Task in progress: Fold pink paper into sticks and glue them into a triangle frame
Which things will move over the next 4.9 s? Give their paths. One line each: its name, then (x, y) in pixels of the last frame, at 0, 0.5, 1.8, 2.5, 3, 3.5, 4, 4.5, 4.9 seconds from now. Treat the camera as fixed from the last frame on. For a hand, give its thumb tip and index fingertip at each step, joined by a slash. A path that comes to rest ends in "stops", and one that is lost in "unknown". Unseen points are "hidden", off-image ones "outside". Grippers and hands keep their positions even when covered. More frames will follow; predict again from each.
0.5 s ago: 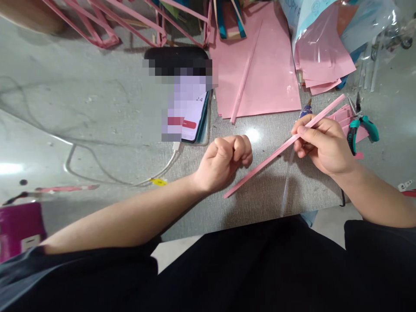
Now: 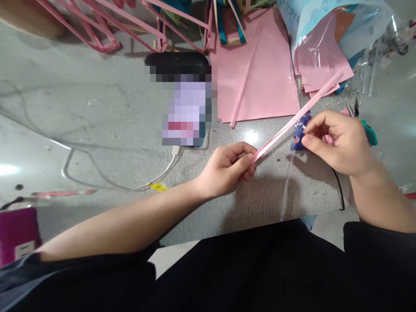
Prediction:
folded pink paper stick: (289, 126) (269, 110) (268, 98) (270, 103) (271, 104) (270, 107) (269, 105) (267, 109) (266, 108)
blue hot glue gun: (302, 132) (307, 134) (300, 142) (299, 144) (297, 146) (292, 150) (287, 154) (283, 160) (279, 164)
left hand: (262, 158)/(257, 161) (255, 149)/(250, 145) (254, 145)/(249, 143) (257, 149)/(251, 142) (258, 149)/(252, 141) (259, 150)/(253, 144) (258, 150)/(252, 144) (255, 149)/(249, 135) (255, 151)/(247, 132)
right hand: (295, 143)/(305, 137) (305, 148)/(315, 144) (290, 158)/(289, 158) (284, 158)/(295, 162) (283, 160)/(298, 163) (279, 161)/(297, 163) (274, 166)/(296, 168) (271, 171)/(291, 171) (268, 176)/(290, 175)

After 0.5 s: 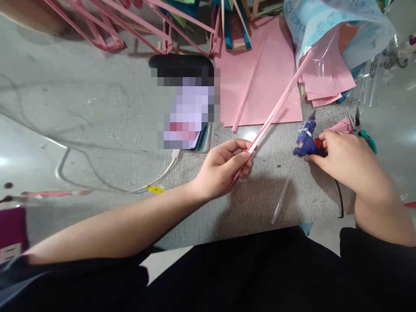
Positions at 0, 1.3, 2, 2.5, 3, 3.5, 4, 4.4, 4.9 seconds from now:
folded pink paper stick: (272, 118) (271, 106) (272, 112) (273, 112) (272, 115) stops
blue hot glue gun: (307, 140) (301, 153) (300, 154) (298, 156) (293, 159) (287, 163) (283, 168) (279, 171) (277, 174)
left hand: (256, 156)/(250, 151) (256, 153)/(249, 149) (258, 156)/(252, 148) (259, 157)/(253, 148) (260, 157)/(254, 150) (259, 158)/(253, 150) (256, 156)/(250, 141) (256, 159)/(248, 139) (250, 168)/(251, 140)
right hand: (305, 154)/(315, 151) (291, 168)/(290, 166) (285, 167)/(295, 170) (284, 169)/(298, 171) (280, 169)/(298, 171) (274, 174)/(296, 176) (271, 178)/(290, 178) (268, 183)/(289, 182) (266, 186)/(287, 184)

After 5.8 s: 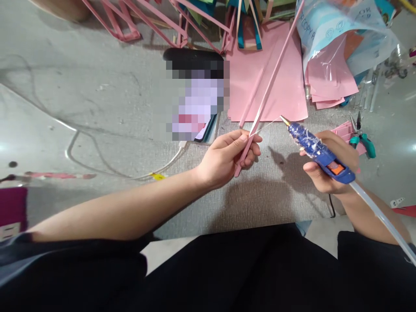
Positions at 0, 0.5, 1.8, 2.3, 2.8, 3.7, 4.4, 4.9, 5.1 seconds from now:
folded pink paper stick: (268, 91) (281, 101) (297, 141) (255, 171) (239, 175) (238, 174) (257, 171) (259, 166) (258, 165)
blue hot glue gun: (318, 152) (324, 133) (305, 156) stops
left hand: (254, 135)/(260, 141) (259, 148)/(262, 145) (254, 155)/(261, 154) (220, 172)/(232, 172) (211, 180)/(224, 179) (214, 182)/(223, 181) (207, 174)/(213, 176) (220, 173)/(220, 171) (220, 172)/(222, 170)
right hand: (300, 167)/(302, 159) (311, 141)/(329, 146) unknown

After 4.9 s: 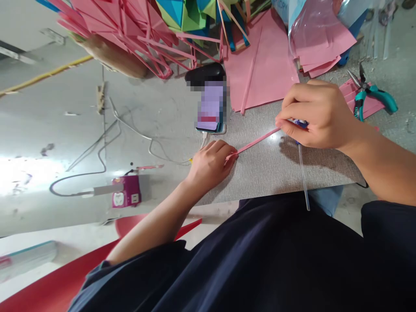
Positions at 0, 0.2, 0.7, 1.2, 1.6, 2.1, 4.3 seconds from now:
folded pink paper stick: (259, 140) (260, 142) (263, 124) (266, 138) (266, 129) (269, 123) (204, 106)
blue hot glue gun: (301, 124) (301, 124) (301, 124) hidden hidden hidden (314, 94)
left hand: (232, 154)/(234, 154) (234, 154)/(236, 154) (243, 140)/(246, 147) (277, 126)/(268, 138) (265, 116)/(271, 136) (269, 122)/(270, 136) (238, 102)/(231, 111)
right hand: (276, 121)/(277, 125) (271, 130)/(273, 132) (256, 128)/(263, 128) (262, 114)/(273, 122) (261, 111)/(271, 119) (264, 101)/(273, 113) (307, 112)/(306, 119)

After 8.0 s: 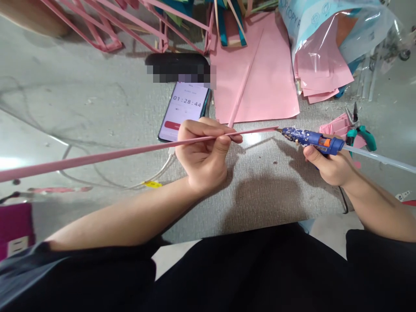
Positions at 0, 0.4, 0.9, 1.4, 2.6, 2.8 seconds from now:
folded pink paper stick: (185, 142) (181, 135) (215, 167) (244, 198) (284, 175) (283, 174)
blue hot glue gun: (313, 140) (343, 127) outside outside (411, 161) (411, 161)
left hand: (230, 135)/(219, 137) (226, 132)/(217, 133) (257, 163)/(253, 162) (269, 188)/(280, 189) (266, 184)/(271, 188) (263, 182)/(266, 182)
right hand: (299, 148)/(304, 158) (321, 133)/(318, 146) (409, 153)/outside (395, 158)/(409, 145) (303, 167)/(292, 165) (301, 170)/(292, 174)

